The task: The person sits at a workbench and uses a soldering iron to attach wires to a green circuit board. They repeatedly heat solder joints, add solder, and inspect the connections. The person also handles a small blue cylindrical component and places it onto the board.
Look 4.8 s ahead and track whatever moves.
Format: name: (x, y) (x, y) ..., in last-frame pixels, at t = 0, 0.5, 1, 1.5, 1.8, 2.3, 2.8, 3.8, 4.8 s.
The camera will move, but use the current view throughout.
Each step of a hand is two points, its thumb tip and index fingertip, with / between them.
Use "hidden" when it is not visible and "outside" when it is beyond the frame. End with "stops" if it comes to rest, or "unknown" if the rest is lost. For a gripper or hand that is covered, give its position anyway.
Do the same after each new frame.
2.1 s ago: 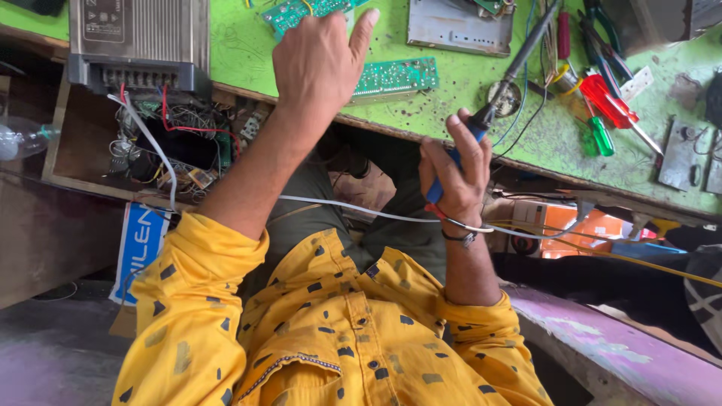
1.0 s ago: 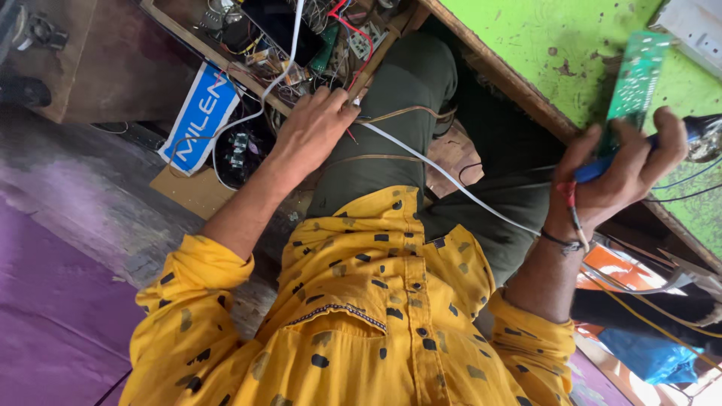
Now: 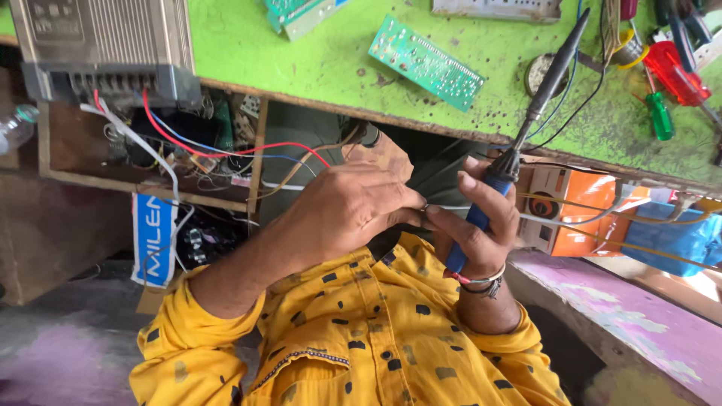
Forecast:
blue-handled soldering iron: (505, 167) (548, 81) (498, 21) (512, 26) (587, 60) (475, 32) (478, 31) (466, 47) (475, 44)
narrow green circuit board: (426, 63) (426, 63) (389, 52) (392, 43) (401, 54) (400, 67) (384, 73) (377, 82) (388, 65)
red wire: (254, 150) (239, 121) (205, 103) (201, 134) (212, 126) (217, 127) (199, 150) (196, 160) (196, 159)
thin blue wire: (243, 155) (207, 141) (167, 141) stops
left hand: (409, 223)/(412, 205) (369, 131)/(357, 124) (336, 57)/(324, 50) (354, 30)/(347, 18) (349, 19)/(341, 18) (359, 41)/(349, 34) (338, 32)/(331, 34) (326, 45)/(321, 46) (328, 58)/(323, 60)
right hand: (411, 217)/(430, 212) (440, 133)/(472, 103) (416, 109)/(444, 61) (448, 88)/(445, 59) (477, 102)/(479, 86) (417, 91)/(412, 66) (408, 71)/(416, 42) (403, 83)/(406, 58) (402, 94)/(411, 92)

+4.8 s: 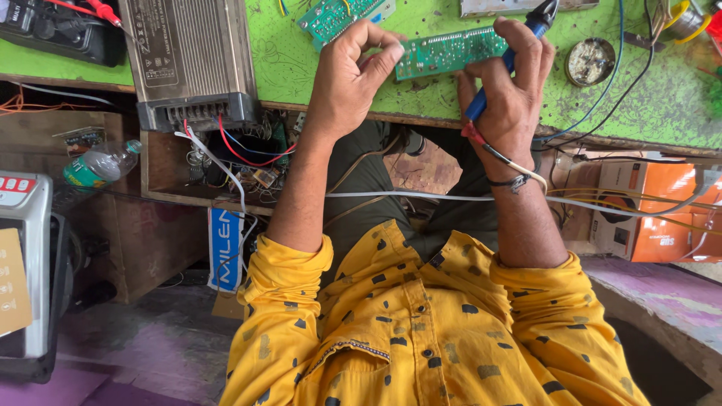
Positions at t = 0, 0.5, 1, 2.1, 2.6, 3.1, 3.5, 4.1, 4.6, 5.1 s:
blue-handled soldering iron: (541, 17) (659, 78) (525, 78) (521, 70) (516, 69) (514, 73) (515, 66) (519, 64) (528, 76) (544, 88)
narrow green circuit board: (451, 53) (459, 31) stops
red wire: (282, 156) (293, 125) (306, 101) (310, 102) (308, 104) (308, 105) (309, 101) (306, 101) (304, 101) (300, 104)
left hand: (398, 50)/(393, 53) (395, 48)/(386, 47) (417, 30)/(407, 29) (417, 38)/(406, 33) (416, 40)/(405, 34) (418, 39)/(406, 35) (416, 40)/(405, 36) (416, 44)/(402, 36) (413, 43)/(400, 36) (420, 65)/(392, 8)
right hand: (467, 78)/(476, 73) (597, 130)/(639, 106) (551, 95)/(583, 92) (551, 76)/(576, 77) (550, 81)/(582, 71) (548, 84)/(568, 84) (555, 74)/(569, 76) (557, 71)/(567, 65) (572, 88)/(583, 89) (594, 105)/(604, 103)

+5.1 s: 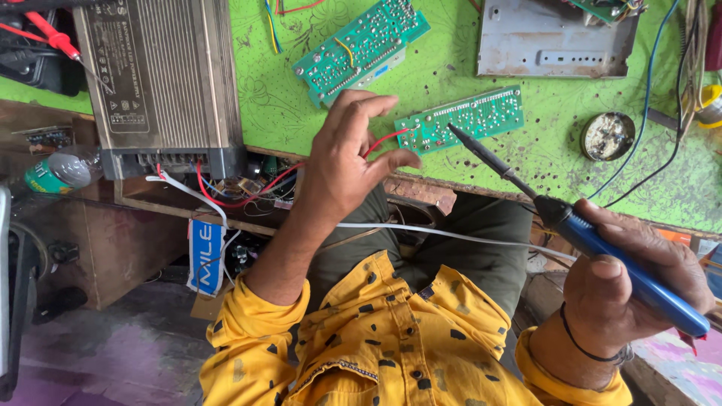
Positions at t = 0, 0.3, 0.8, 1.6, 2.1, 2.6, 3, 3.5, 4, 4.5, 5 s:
blue-handled soldering iron: (554, 213) (575, 220) (564, 238) (540, 206) (523, 194) (515, 192) (512, 191) (500, 198) (500, 191) (545, 198) (602, 154)
thin blue wire: (235, 198) (246, 196) (265, 191) (378, 131) (291, 179) (291, 181) (287, 179) (287, 177) (294, 172) (295, 174) (274, 192)
left hand: (418, 159)/(391, 99) (372, 160)/(353, 122) (360, 166)/(345, 158) (408, 127)/(400, 118) (405, 129)/(397, 125) (403, 132)/(397, 128) (403, 135)/(397, 127) (405, 133)/(396, 128) (407, 133)/(396, 129) (408, 136)/(399, 131) (407, 125)/(401, 124)
right hand: (610, 265)/(617, 238) (620, 277)/(644, 259) (547, 287)/(598, 279) (580, 255)/(637, 242) (560, 234)/(600, 222) (553, 234)/(592, 220) (546, 224)/(587, 218) (521, 226)/(556, 227) (521, 222)/(560, 224) (584, 249)/(628, 236) (560, 212)/(573, 204)

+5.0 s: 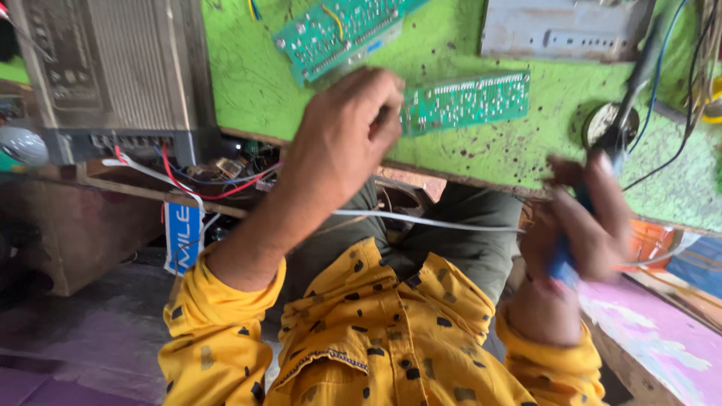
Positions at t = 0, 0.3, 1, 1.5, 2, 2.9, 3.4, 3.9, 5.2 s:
blue-handled soldering iron: (607, 147) (633, 138) (583, 180) (565, 189) (601, 158) (548, 246) (514, 239) (668, 310) (546, 250)
brown twin wire: (338, 221) (338, 221) (338, 221) (338, 221) (317, 264) (430, 264) (427, 285) (336, 209) (399, 129)
left hand: (399, 108)/(393, 105) (368, 136)/(349, 124) (310, 250)/(286, 239) (283, 257)/(256, 222) (303, 226)/(295, 215) (422, 273)/(420, 261) (428, 308)/(435, 285) (345, 221)/(343, 206) (424, 146)/(409, 135)
right hand: (558, 207)/(572, 199) (542, 174)/(535, 168) (529, 175)/(543, 162) (516, 182)/(527, 172) (511, 188)/(521, 177) (455, 297)/(486, 270) (449, 279)/(461, 277) (621, 344)/(645, 344) (591, 319)/(621, 288)

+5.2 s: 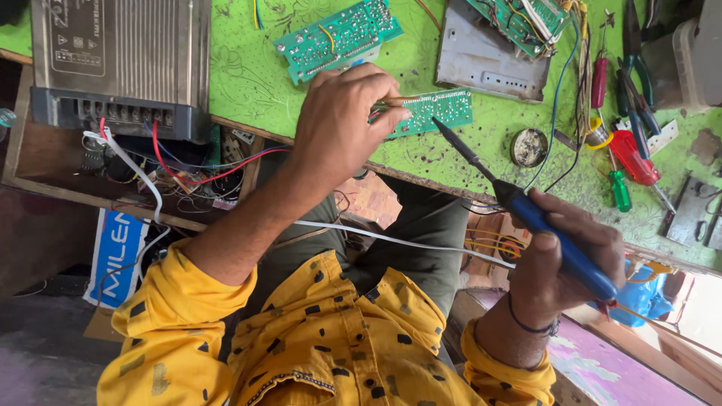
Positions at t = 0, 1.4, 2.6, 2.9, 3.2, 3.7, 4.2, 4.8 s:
blue-handled soldering iron: (509, 195) (485, 181) (493, 174) (494, 174) (518, 187) (526, 195) (509, 196) (481, 191)
brown twin wire: (386, 105) (387, 106) (391, 106) (391, 105) (391, 107) (402, 120) (394, 123) (396, 122)
left hand: (407, 120)/(395, 109) (401, 119)/(395, 103) (404, 114)/(396, 106) (403, 113)/(395, 105) (402, 116)/(395, 108) (393, 127)/(396, 115) (400, 140)/(402, 127) (398, 132)/(397, 119)
right hand: (548, 238)/(565, 224) (524, 214)/(536, 208) (531, 191)/(537, 197) (541, 196)/(547, 194) (573, 230)/(576, 214) (580, 242)/(581, 226) (550, 242)/(561, 227) (517, 225)/(529, 218)

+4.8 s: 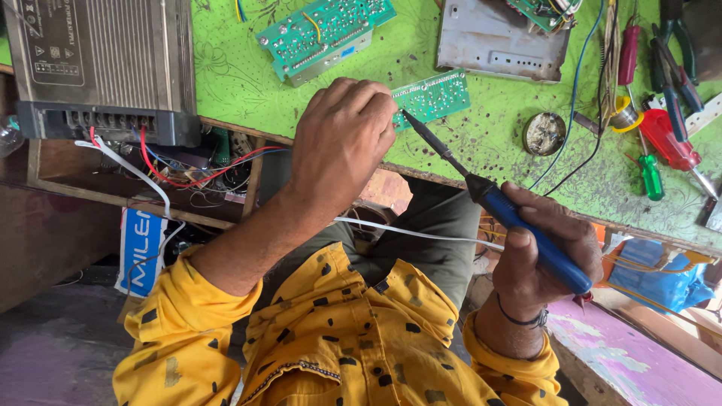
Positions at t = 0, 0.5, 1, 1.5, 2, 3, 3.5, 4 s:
blue-handled soldering iron: (481, 188) (482, 187) (488, 177) (502, 185) hidden hidden hidden hidden
narrow green circuit board: (422, 100) (422, 100) (422, 100) (422, 100) (422, 100) (389, 154) (390, 155) (394, 148)
brown twin wire: (393, 113) (391, 113) (393, 114) (392, 116) (295, 245) (283, 260) stops
left hand: (390, 125)/(388, 113) (389, 122)/(385, 110) (388, 124)/(387, 108) (386, 124)/(386, 110) (370, 121)/(375, 114) (364, 178)/(384, 110) (373, 167)/(393, 115) (373, 165)/(389, 111)
right hand: (519, 227)/(535, 217) (515, 219)/(530, 210) (524, 201)/(539, 199) (550, 225)/(562, 212) outside (671, 268)/(637, 247) (460, 243)/(516, 217) (360, 202)/(414, 135)

